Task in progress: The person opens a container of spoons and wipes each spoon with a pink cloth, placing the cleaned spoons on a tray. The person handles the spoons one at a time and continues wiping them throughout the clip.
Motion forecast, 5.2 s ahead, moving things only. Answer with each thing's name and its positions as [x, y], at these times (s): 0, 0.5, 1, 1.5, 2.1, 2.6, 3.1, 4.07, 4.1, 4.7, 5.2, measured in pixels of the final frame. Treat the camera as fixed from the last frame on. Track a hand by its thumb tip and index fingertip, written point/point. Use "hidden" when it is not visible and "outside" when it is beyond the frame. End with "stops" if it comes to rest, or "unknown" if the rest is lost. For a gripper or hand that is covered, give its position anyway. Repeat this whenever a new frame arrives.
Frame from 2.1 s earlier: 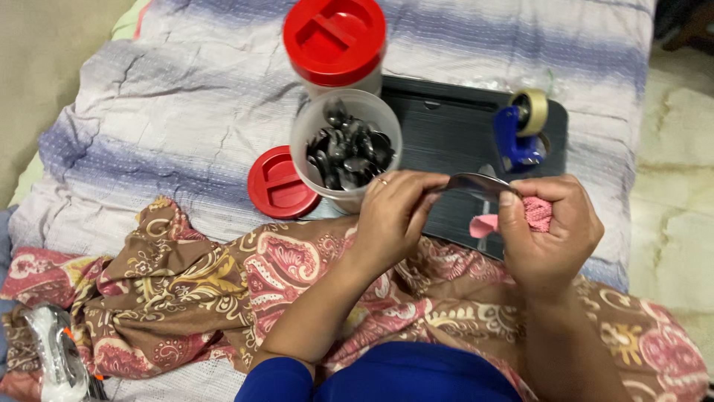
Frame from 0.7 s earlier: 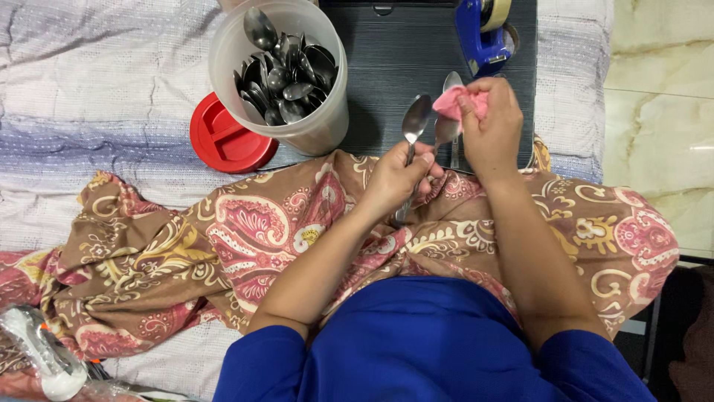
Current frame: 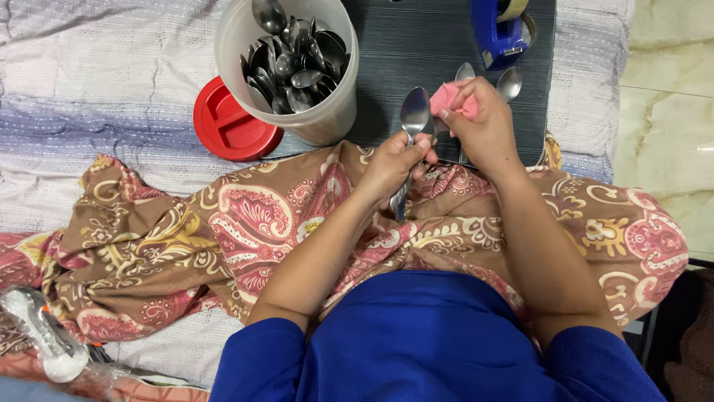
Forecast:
pink cloth: [453, 100] [442, 134] [519, 85] [456, 104] [454, 107] [469, 97] [472, 102] [489, 114] [488, 116] [502, 116] [462, 133]
steel spoon: [430, 151] [428, 128] [429, 138] [434, 165] [430, 161] [449, 144] [454, 149] [452, 153] [453, 154] [456, 156] [452, 149]
steel spoon: [408, 151] [402, 142] [412, 152] [411, 156] [413, 164] [419, 159] [426, 158] [427, 159] [426, 160] [430, 160] [417, 160]
left hand: [427, 143]/[431, 144] [423, 134]/[426, 135] [431, 141]/[434, 139] [435, 148]/[435, 145] [434, 154]/[437, 138] [439, 156]/[437, 161] [435, 158]/[436, 156] [447, 157]/[444, 162] [447, 158]/[444, 162] [448, 162]/[446, 165] [435, 159]/[444, 156]
right hand: [446, 111]/[460, 107] [448, 111]/[439, 105] [513, 69]/[520, 66] [454, 102]/[464, 96] [453, 108]/[460, 85] [466, 103]/[464, 92] [462, 105]/[470, 91] [482, 112]/[477, 104] [485, 111]/[481, 103] [492, 112]/[495, 108] [468, 126]/[458, 128]

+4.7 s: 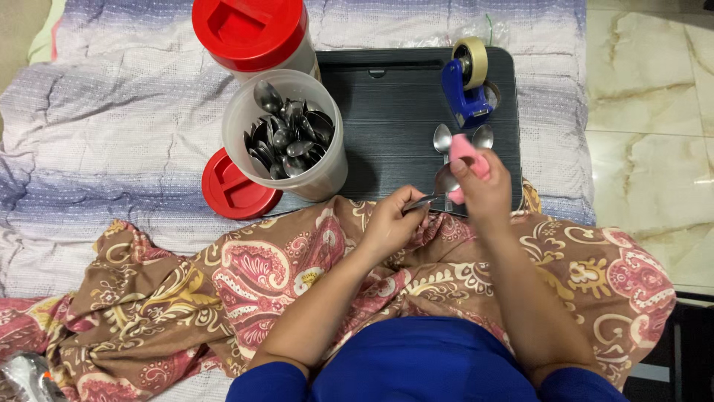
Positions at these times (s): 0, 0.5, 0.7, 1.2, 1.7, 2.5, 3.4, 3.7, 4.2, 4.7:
pink cloth: [467, 165] [435, 181] [421, 198] [406, 224] [413, 209] [415, 220] [435, 237] [407, 219] [450, 185] [449, 182]
steel spoon: [433, 201] [429, 196] [420, 214] [407, 222] [410, 219] [416, 219] [421, 189] [395, 173] [416, 185] [431, 212]
steel spoon: [411, 207] [400, 207] [377, 187] [371, 187] [370, 188] [384, 198] [381, 187] [378, 189] [398, 208] [416, 232]
left hand: [426, 207]/[425, 210] [416, 205]/[423, 202] [402, 184]/[399, 173] [392, 173]/[380, 182] [391, 171]/[383, 183] [402, 185]/[392, 190] [406, 181]/[404, 179] [398, 182]/[401, 182] [408, 212]/[407, 203] [421, 239]/[418, 222]
right hand: [458, 162]/[461, 159] [439, 175]/[432, 177] [421, 190]/[425, 190] [406, 221]/[418, 216] [417, 195]/[410, 198] [408, 203]/[405, 214] [427, 228]/[422, 236] [401, 209]/[400, 211] [466, 179]/[449, 170] [448, 176]/[455, 154]

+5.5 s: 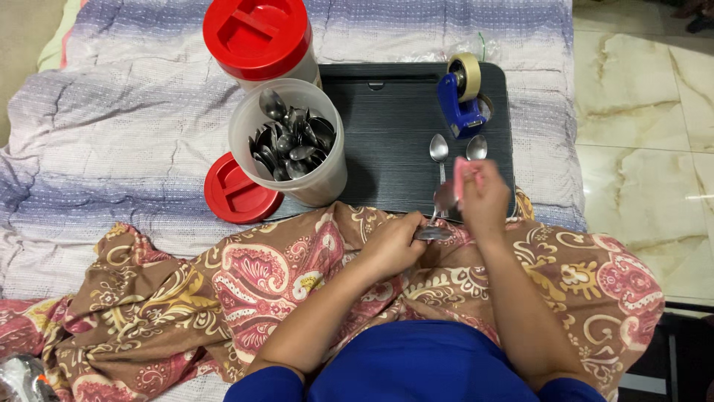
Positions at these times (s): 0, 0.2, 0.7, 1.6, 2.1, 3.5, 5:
pink cloth: [465, 179] [465, 178] [446, 179] [437, 183] [439, 181] [427, 199] [415, 205]
steel spoon: [435, 217] [433, 216] [436, 219] [419, 213] [419, 212] [406, 206] [420, 228]
steel spoon: [416, 236] [413, 232] [416, 239] [408, 230] [406, 230] [382, 228] [383, 204]
left hand: [420, 241]/[423, 226] [419, 238]/[418, 226] [419, 247]/[416, 233] [412, 234]/[411, 217] [414, 235]/[411, 210] [401, 234]/[409, 212] [393, 200]/[390, 193]
right hand: [467, 164]/[467, 164] [454, 182]/[458, 170] [439, 180]/[434, 168] [431, 189]/[427, 171] [429, 187]/[424, 171] [441, 196]/[423, 190] [413, 217]/[413, 183]

